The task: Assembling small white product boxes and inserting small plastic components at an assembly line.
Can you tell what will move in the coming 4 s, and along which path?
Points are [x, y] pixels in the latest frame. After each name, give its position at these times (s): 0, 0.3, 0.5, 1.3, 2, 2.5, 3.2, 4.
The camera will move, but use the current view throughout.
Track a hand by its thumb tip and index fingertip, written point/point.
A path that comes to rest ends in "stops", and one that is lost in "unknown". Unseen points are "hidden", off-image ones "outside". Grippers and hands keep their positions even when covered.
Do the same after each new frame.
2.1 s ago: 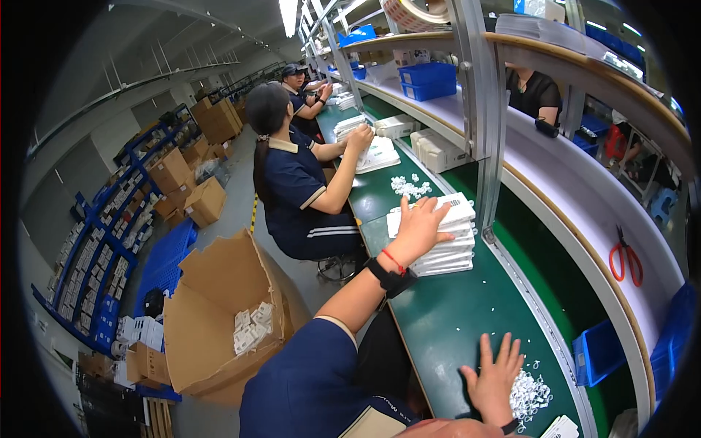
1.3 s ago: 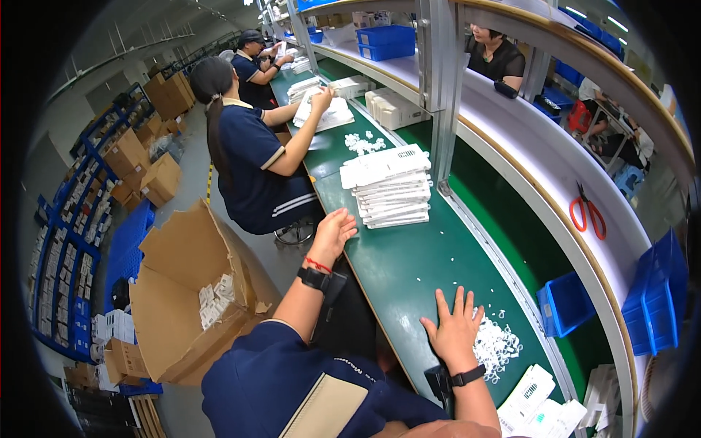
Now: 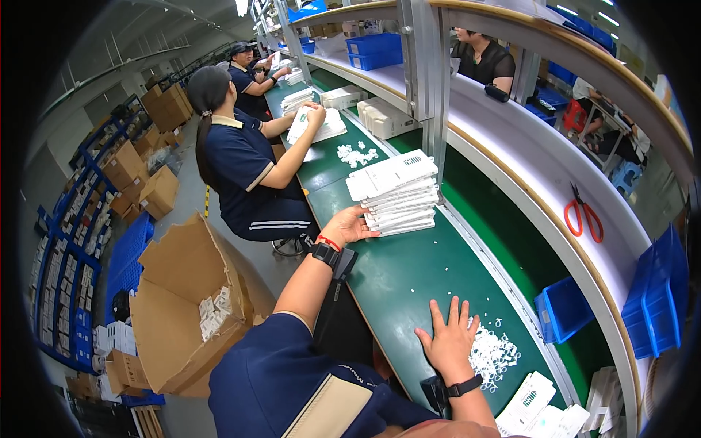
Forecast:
stack of assembled white boxes: [396, 194] [397, 194] [394, 202] [182, 258] hidden hidden hidden hidden
pile of small white plastic hooks: [492, 355] [492, 355] [492, 355] [492, 355] [492, 355] [471, 352] [480, 348] [473, 347]
left hand: [368, 206]/[375, 206] [369, 205]/[378, 209] [365, 211]/[374, 215] [181, 280]/[188, 276] [360, 269]/[364, 240] [426, 364]/[467, 310] [459, 356]/[499, 340] [489, 339]/[498, 338]
right hand: [418, 332]/[435, 304] [418, 331]/[435, 303] [419, 331]/[436, 303] [419, 332]/[436, 303] [418, 329]/[436, 300] [462, 320]/[474, 303] [488, 349]/[509, 336] [506, 353]/[523, 345]

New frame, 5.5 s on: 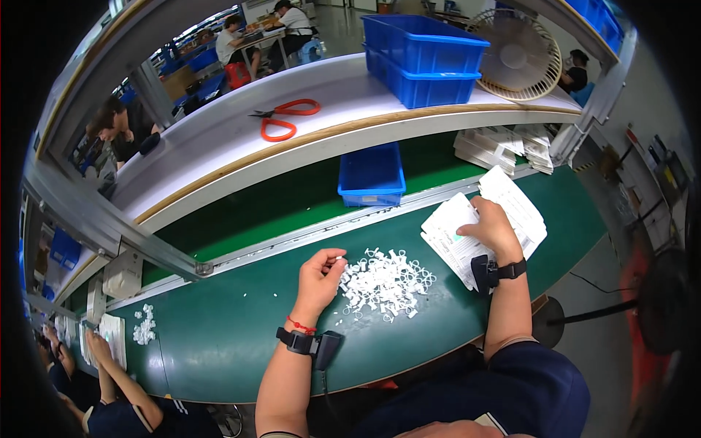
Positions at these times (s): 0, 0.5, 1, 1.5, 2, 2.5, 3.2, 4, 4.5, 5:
white battery box with green logo: [455, 233] [405, 256] [393, 283] [388, 291] [391, 299] [389, 316] [382, 316] [394, 325] [388, 294] [366, 301]
small white plastic hook: [341, 260] [350, 270] [376, 275] [371, 276] [362, 271] hidden hidden hidden hidden hidden
left hand: [343, 262]/[344, 255] [353, 275]/[349, 261] [375, 283]/[373, 270] [368, 278]/[365, 277] [362, 273]/[362, 276] [364, 278]/[367, 280] [364, 273]/[363, 276] [392, 283]/[373, 252] [367, 276]/[354, 248] [333, 299]/[381, 255]
right hand: [461, 235]/[472, 211] [412, 232]/[416, 201] [384, 278]/[384, 272] [385, 278]/[376, 253] [383, 290]/[369, 268] [380, 309]/[365, 277] [384, 295]/[369, 274] [399, 271]/[414, 265] [404, 247]/[397, 253] [385, 300]/[368, 298]

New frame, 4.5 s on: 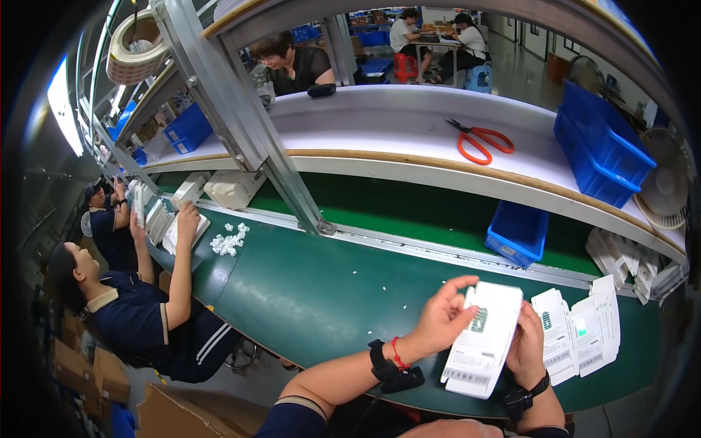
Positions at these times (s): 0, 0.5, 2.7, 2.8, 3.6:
white battery box with green logo: [482, 339] [466, 335] [462, 314] stops
left hand: [476, 315]/[478, 285] [453, 322]/[498, 304] [481, 340]/[483, 279] [481, 340]/[483, 279] [472, 337]/[487, 292]
right hand: [516, 307]/[509, 308] [479, 343]/[464, 333] [488, 328]/[473, 336] [487, 329]/[472, 337] [489, 333]/[493, 302]

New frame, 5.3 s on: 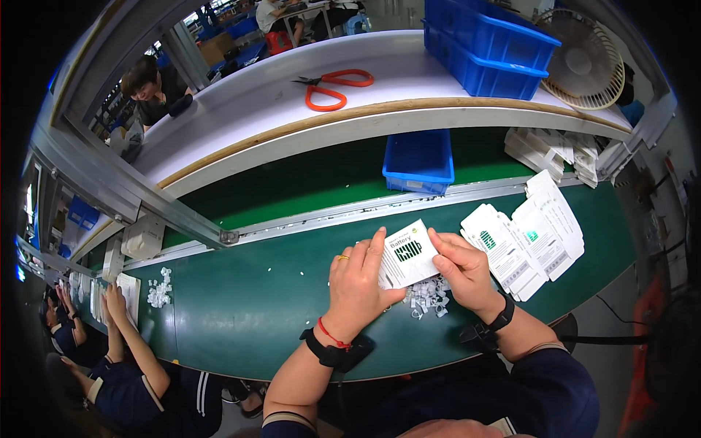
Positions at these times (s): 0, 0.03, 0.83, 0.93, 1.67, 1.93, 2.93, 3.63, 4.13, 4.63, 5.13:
white battery box with green logo: [396, 260] [397, 260] [287, 252] [283, 258] stops
white battery box with green logo: [501, 251] [501, 251] [490, 241] [490, 240] [494, 238] [499, 231] [426, 285] [417, 300] [417, 314] [432, 328] [436, 331]
small white plastic hook: hidden hidden hidden hidden [365, 250] [371, 240] [412, 271] [394, 264] hidden hidden hidden
left hand: [396, 287]/[383, 230] [397, 287]/[383, 230] [307, 252]/[281, 224] [336, 247]/[326, 225] [366, 254]/[367, 246] [371, 249]/[376, 236] [407, 275]/[404, 272] [393, 269]/[391, 271] [398, 268]/[397, 275] [419, 286]/[417, 287] [422, 293]/[418, 291]
right hand: [436, 260]/[428, 235] [433, 262]/[427, 235] [486, 256]/[502, 213] [485, 258]/[500, 211] [502, 231]/[510, 208] [505, 218]/[513, 185] [420, 275]/[420, 270] [416, 288]/[404, 263] [417, 289]/[403, 272] [424, 281]/[426, 273] [426, 288]/[432, 275]

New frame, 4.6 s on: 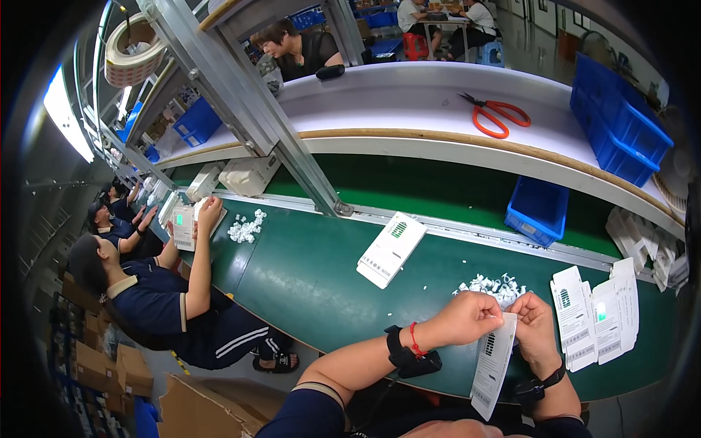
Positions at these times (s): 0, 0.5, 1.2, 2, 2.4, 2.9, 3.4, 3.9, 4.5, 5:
white battery box with green logo: [493, 364] [494, 368] [489, 357] [481, 301] [482, 314] [489, 320] [499, 302] [503, 299] [499, 306] [483, 294]
left hand: [499, 322]/[496, 322] [498, 329]/[496, 326] [506, 327]/[506, 288] [474, 270]/[466, 246] [463, 292]/[516, 279] [478, 319]/[514, 285] [496, 293]/[506, 304] [497, 294]/[505, 302] [500, 312]/[498, 291] [498, 320]/[502, 258]
right hand: [505, 319]/[510, 313] [503, 326]/[514, 317] [517, 315]/[528, 314] [503, 321]/[498, 318] [500, 328]/[494, 325] [496, 337]/[491, 335] [508, 322]/[500, 321] [507, 321]/[498, 313] [532, 300]/[520, 314] [516, 311]/[497, 309]

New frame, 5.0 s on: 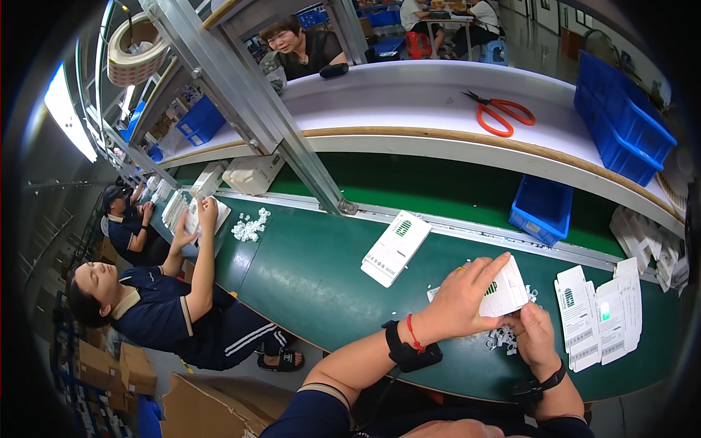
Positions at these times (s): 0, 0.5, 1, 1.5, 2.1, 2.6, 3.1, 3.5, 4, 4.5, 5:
white battery box with green logo: [487, 292] [484, 299] [472, 308] [512, 294] [506, 284] [398, 237] [387, 245] stops
white battery box with green logo: [577, 318] [577, 318] [577, 318] [577, 318] [577, 318] [571, 300] [573, 293] [575, 294] [514, 318] [500, 328] [500, 328]
small white plastic hook: hidden hidden hidden hidden hidden hidden hidden [463, 287] [489, 285] [491, 315] [490, 320]
left hand: [502, 319]/[507, 256] [496, 319]/[509, 266] [489, 333]/[523, 293] [484, 323]/[506, 268] [484, 309]/[493, 258] [406, 248]/[374, 211] [424, 261]/[419, 229] [459, 293]/[464, 286] [480, 287]/[492, 284] [490, 318]/[503, 297] [489, 325]/[491, 313]
right hand: [520, 310]/[501, 308] [518, 311]/[520, 279] [513, 313]/[517, 302] [538, 293]/[538, 294] [513, 312]/[526, 274] [567, 297]/[591, 270] [569, 299]/[590, 277] [582, 284]/[589, 274] [518, 308]/[513, 301] [499, 318]/[499, 312] [495, 324]/[495, 320]

